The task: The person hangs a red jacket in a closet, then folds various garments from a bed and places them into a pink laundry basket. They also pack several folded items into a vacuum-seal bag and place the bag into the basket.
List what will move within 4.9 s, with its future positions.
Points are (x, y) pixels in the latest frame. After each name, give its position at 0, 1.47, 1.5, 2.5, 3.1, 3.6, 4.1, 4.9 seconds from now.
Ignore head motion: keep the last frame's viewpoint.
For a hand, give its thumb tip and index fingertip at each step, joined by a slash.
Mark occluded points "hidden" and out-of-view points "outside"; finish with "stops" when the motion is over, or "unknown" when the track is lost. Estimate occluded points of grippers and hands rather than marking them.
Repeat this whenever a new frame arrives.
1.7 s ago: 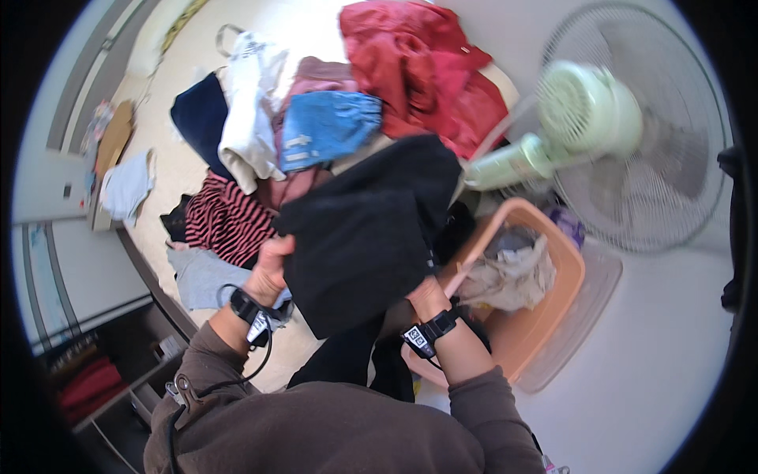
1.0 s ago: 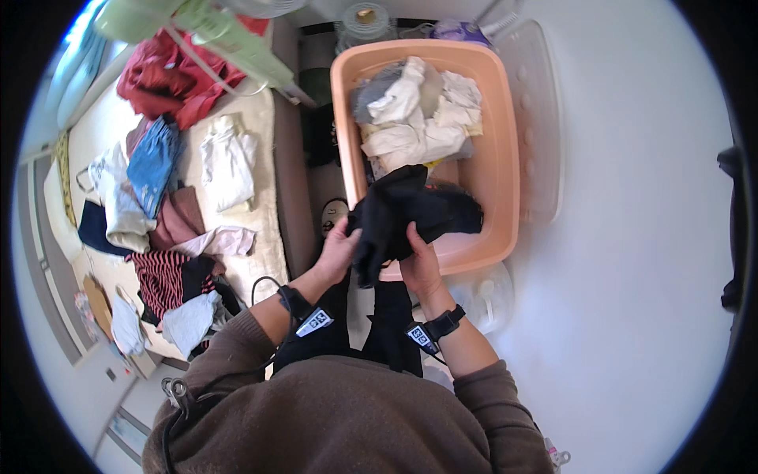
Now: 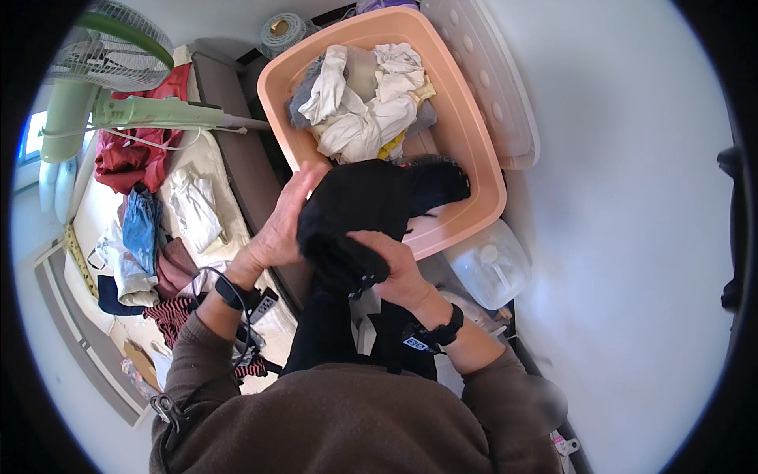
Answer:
black folded garment: (353, 219) (404, 195) (404, 196) (393, 195) stops
blue denim pants: (142, 228) (142, 228) (142, 228) (142, 228) (131, 240) (122, 245) (276, 172) (405, 190)
left hand: (335, 247)/(316, 170) (373, 228)/(372, 210) (374, 228)/(372, 209) (197, 208)/(175, 201) (127, 260)/(122, 254) (114, 272)/(113, 241) (294, 196)/(296, 174) (390, 225)/(356, 168)
right hand: (362, 266)/(352, 236) (437, 203)/(444, 179) (437, 204)/(445, 180) (358, 214)/(359, 209) (278, 221)/(278, 212) (209, 210)/(215, 147) (320, 170)/(336, 151) (440, 236)/(459, 200)

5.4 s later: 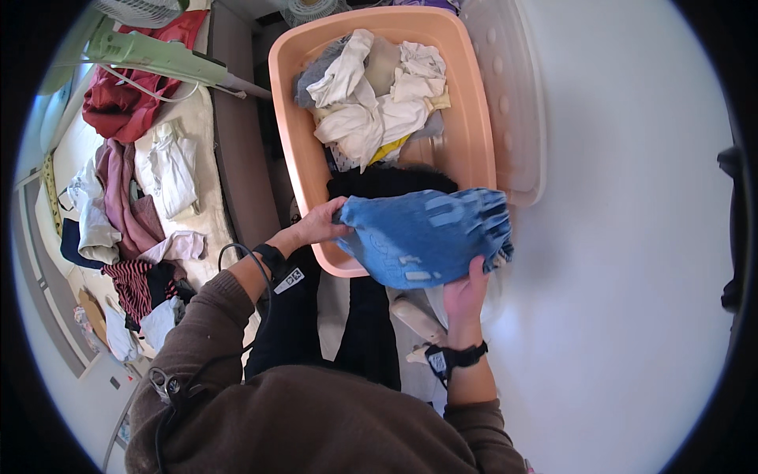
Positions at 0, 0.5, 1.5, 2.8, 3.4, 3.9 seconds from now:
blue denim pants: (424, 237) (393, 202) (396, 200) (363, 192) stops
cream folded clothes: (174, 169) (174, 169) (174, 169) (251, 191) (287, 191) (299, 191)
small white garment: (343, 69) (343, 69) (343, 69) (343, 69) (343, 69) (355, 133)
left hand: (350, 234)/(357, 205) (366, 223)/(378, 194) (373, 224)/(374, 212) (238, 243)/(242, 226) (282, 228)/(289, 205) (295, 225)/(297, 206)
right hand: (470, 259)/(474, 238) (421, 224)/(433, 207) (426, 198)/(432, 193) (291, 190)/(286, 198) (340, 106)/(363, 81) (365, 147)/(369, 147)

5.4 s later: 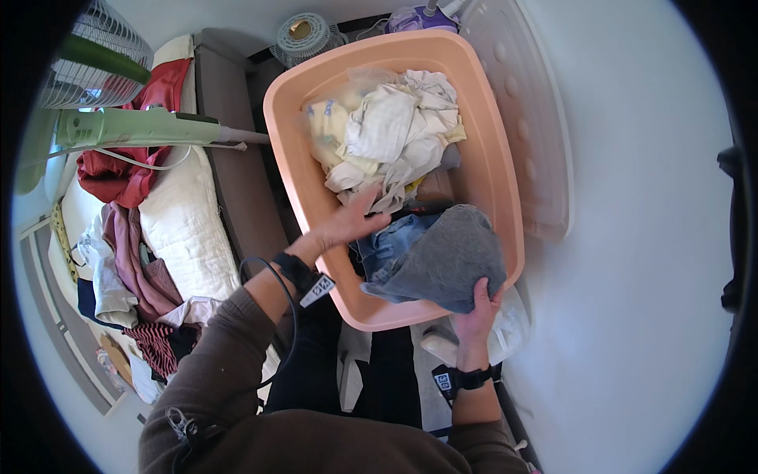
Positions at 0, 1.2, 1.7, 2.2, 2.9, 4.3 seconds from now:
gray denim pants: (444, 261) (424, 242) (463, 231) stops
white fleece garment: (109, 285) (109, 285) (109, 285) (104, 285) (205, 286) (415, 253)
left hand: (384, 213)/(378, 186) (366, 278)/(367, 262) (218, 282)/(196, 275) (118, 287)/(107, 307) (203, 348)/(186, 328) (371, 289)/(383, 274)
right hand: (482, 279)/(490, 259) (420, 265)/(421, 259) (357, 237)/(359, 233) (282, 271)/(284, 265) (224, 257)/(235, 258) (418, 279)/(431, 283)

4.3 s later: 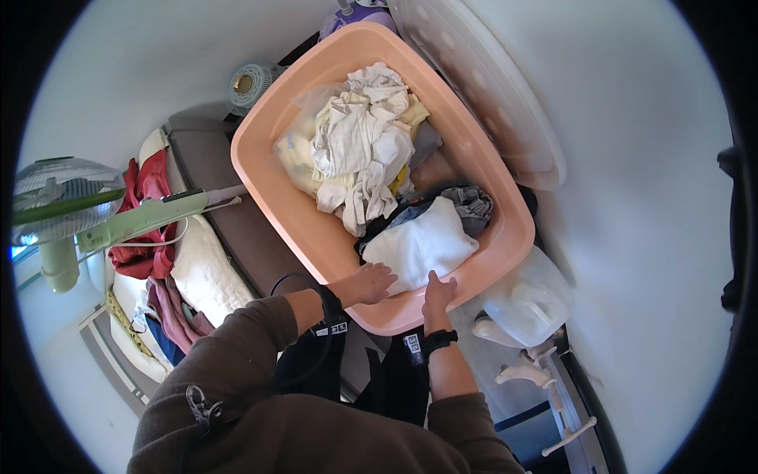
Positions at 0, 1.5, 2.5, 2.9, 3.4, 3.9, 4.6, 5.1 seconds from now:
small white garment: (346, 133) (306, 141) (303, 145) (292, 153) (288, 151) (315, 164) (323, 175) hidden
white fleece garment: (420, 246) (350, 350) stops
crumpled off-white garment: (370, 184) (336, 187) (336, 198) (329, 206) (325, 206) (352, 198) (343, 195) hidden
patterned zip bag of clothes: hidden (383, 174) (372, 171) (372, 174) (377, 174) (391, 177) (368, 219) (256, 371)
left hand: (385, 294)/(394, 276) (351, 176)/(357, 167) (348, 185)/(350, 181) (349, 196)/(344, 184) (343, 193)/(341, 183) (359, 187)/(362, 181) (373, 191)/(397, 204) (277, 312)/(325, 320)
right hand: (432, 272)/(450, 272) (422, 145)/(439, 145) (378, 181)/(381, 185) (367, 191)/(368, 199) (384, 201)/(384, 210) (428, 226)/(422, 228) (393, 222)/(391, 220) (266, 422)/(278, 416)

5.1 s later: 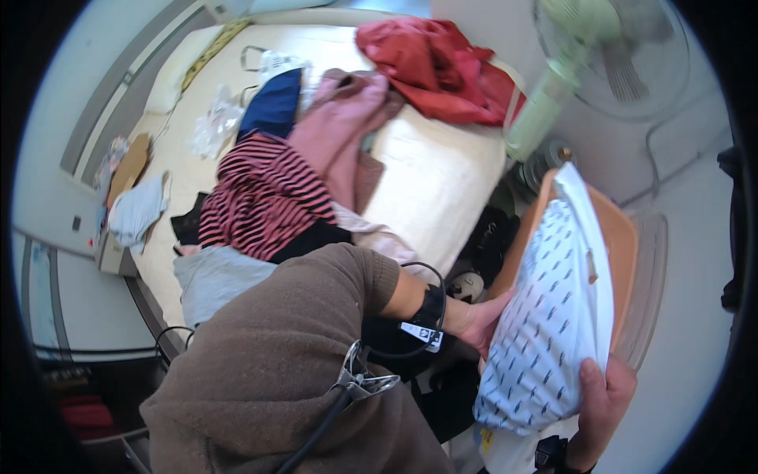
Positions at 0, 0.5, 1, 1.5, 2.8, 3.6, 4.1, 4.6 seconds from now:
patterned zip bag of clothes: (551, 308) (378, 120) (302, 184) (319, 180) (325, 185) (293, 194) (263, 207) (273, 209)
left hand: (522, 285)/(533, 331) (396, 146)/(401, 138) (280, 176)/(287, 172) (271, 119)/(276, 123) (371, 270)/(381, 263) (260, 194)/(262, 199) (259, 240)/(255, 249) (256, 239)/(246, 250)
right hand: (586, 361)/(581, 365) (443, 239)/(453, 228) (369, 288)/(375, 289) (412, 287)/(417, 296) (435, 304)/(434, 300) (487, 268)/(487, 268) (256, 246)/(261, 241) (282, 234)/(290, 231)

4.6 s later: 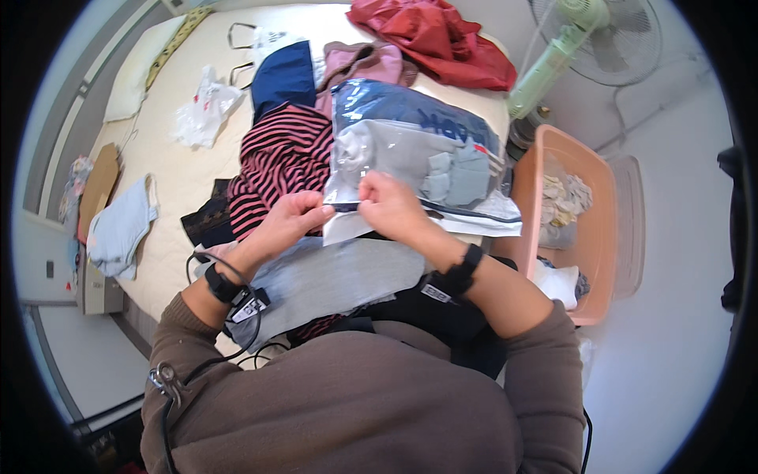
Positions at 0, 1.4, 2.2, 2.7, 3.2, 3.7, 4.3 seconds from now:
patterned zip bag of clothes: (415, 160) (421, 163) (444, 156) (408, 116) (416, 143) (404, 161) (410, 159)
left hand: (333, 210)/(320, 225) (333, 204)/(318, 219) (312, 116)/(330, 119) (325, 6)/(323, 18) (392, 172)/(397, 163) (382, 203)/(390, 192) (390, 179)/(399, 169)
right hand: (361, 199)/(367, 195) (411, 200)/(412, 198) (419, 210)/(424, 178) (466, 88)/(458, 83) (443, 193)/(438, 177) (443, 195)/(443, 186) (419, 181)/(421, 178)

